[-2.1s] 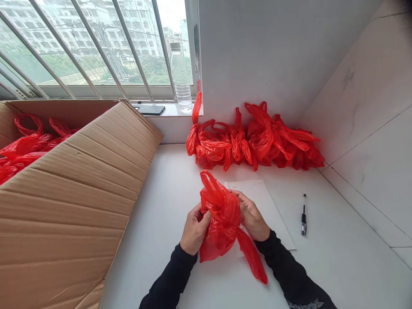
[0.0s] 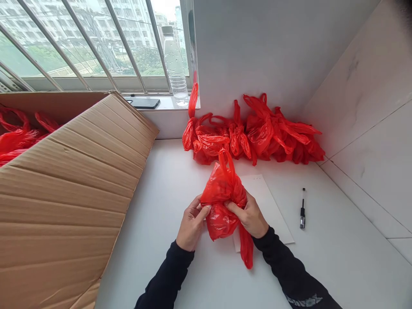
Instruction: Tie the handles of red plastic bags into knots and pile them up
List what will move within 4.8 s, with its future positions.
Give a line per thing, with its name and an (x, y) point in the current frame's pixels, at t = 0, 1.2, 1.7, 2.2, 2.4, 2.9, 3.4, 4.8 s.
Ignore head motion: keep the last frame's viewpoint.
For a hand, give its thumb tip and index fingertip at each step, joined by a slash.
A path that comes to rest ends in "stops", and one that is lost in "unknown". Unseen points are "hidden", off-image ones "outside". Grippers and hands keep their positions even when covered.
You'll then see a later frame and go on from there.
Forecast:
knotted red plastic bag: (223, 202) (223, 198) (217, 197) (216, 194) (216, 195) (219, 196) (217, 204) (209, 215)
left hand: (213, 205)/(212, 193) (210, 202)/(212, 194) (212, 206)/(210, 199) (217, 212)/(211, 192) (217, 212)/(211, 194) (221, 216)/(216, 196) (210, 206)/(208, 193) (203, 202)/(203, 200)
right hand: (227, 201)/(226, 195) (229, 199)/(227, 192) (222, 206)/(221, 191) (224, 203)/(224, 187) (223, 203)/(222, 190) (228, 199)/(226, 191) (228, 199)/(225, 195) (215, 218)/(206, 196)

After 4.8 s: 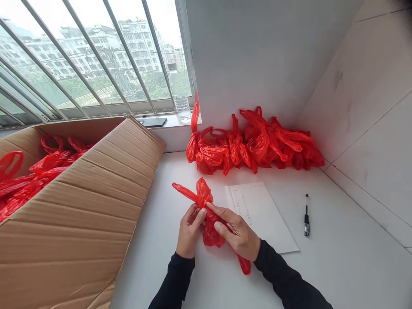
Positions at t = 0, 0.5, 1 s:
knotted red plastic bag: (211, 221) (181, 197) hidden
left hand: (206, 209)/(207, 207) (168, 186)/(170, 187) unknown
right hand: (217, 224)/(208, 203) (223, 211)/(216, 201) (221, 212)/(214, 204)

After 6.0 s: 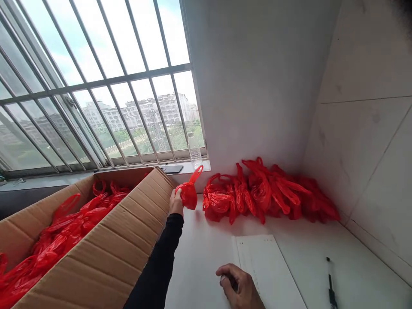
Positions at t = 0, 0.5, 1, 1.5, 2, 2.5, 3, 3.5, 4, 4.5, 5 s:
knotted red plastic bag: (189, 194) (227, 241) (224, 244) (225, 247) (229, 247) (237, 286) (231, 268) (238, 276) (239, 283) stops
left hand: (181, 187)/(183, 186) (200, 234)/(211, 231) (224, 253)/(225, 246) (227, 260)/(227, 250) (228, 262)/(227, 247) (236, 273)/(250, 270) (228, 263)/(222, 247) (232, 265)/(228, 252) (233, 266)/(231, 252) (227, 258)/(229, 251) (230, 261)/(230, 251)
right hand: (220, 274)/(216, 278) (249, 249)/(245, 247) (250, 249)/(247, 254) (246, 252)/(245, 250) (252, 250)/(250, 243) (259, 253)/(249, 252) (249, 259)/(239, 248) (243, 259)/(243, 245) (244, 258)/(242, 251) (245, 257)/(240, 252) (246, 254)/(239, 251)

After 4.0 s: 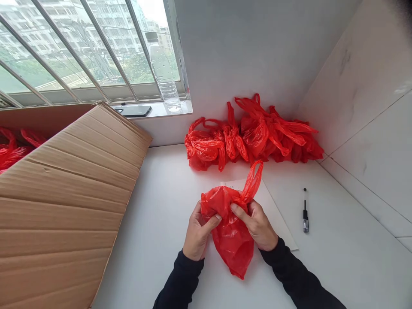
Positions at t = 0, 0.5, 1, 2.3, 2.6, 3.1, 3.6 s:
knotted red plastic bag: (229, 227) (228, 227) (228, 228) (231, 227) (234, 227) (235, 219) (216, 207)
left hand: (222, 214)/(218, 200) (215, 207)/(215, 199) (218, 210)/(217, 199) (223, 218)/(217, 197) (224, 217)/(218, 196) (219, 211)/(212, 193) (207, 206)/(210, 197)
right hand: (234, 204)/(229, 197) (235, 203)/(227, 198) (238, 201)/(227, 198) (238, 200)/(232, 196) (236, 203)/(232, 200) (242, 198)/(239, 194) (224, 231)/(213, 208)

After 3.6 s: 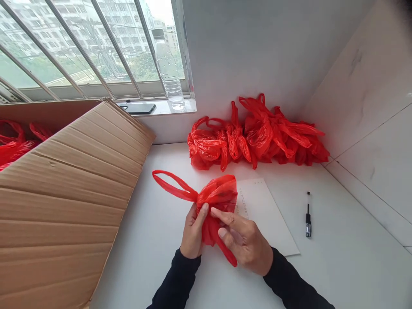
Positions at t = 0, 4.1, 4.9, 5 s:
knotted red plastic bag: (206, 149) (170, 164) (222, 207) (222, 206)
left hand: (208, 205)/(211, 196) (152, 158)/(159, 161) (214, 211)/(217, 197) (218, 212)/(219, 202)
right hand: (224, 231)/(214, 207) (211, 225)/(202, 229) (243, 198)/(233, 195) (245, 197)/(232, 197)

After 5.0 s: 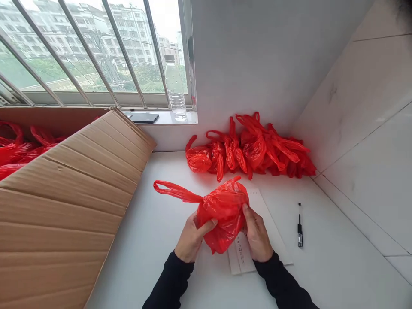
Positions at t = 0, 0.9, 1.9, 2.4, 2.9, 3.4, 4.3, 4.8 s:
knotted red plastic bag: (222, 215) (223, 219) (233, 217) (220, 206) (217, 203) (217, 204) (224, 201) (214, 213)
left hand: (219, 221)/(218, 211) (220, 225)/(221, 215) (213, 213)/(223, 208) (207, 208)/(209, 196) (213, 213)/(204, 194) (214, 214)/(202, 194) (218, 214)/(224, 206) (202, 210)/(210, 205)
right hand: (243, 206)/(231, 207) (237, 209)/(227, 205) (248, 203)/(239, 197) (236, 211)/(232, 199) (234, 212)/(231, 202) (233, 216)/(232, 206) (238, 214)/(236, 205) (237, 217)/(231, 209)

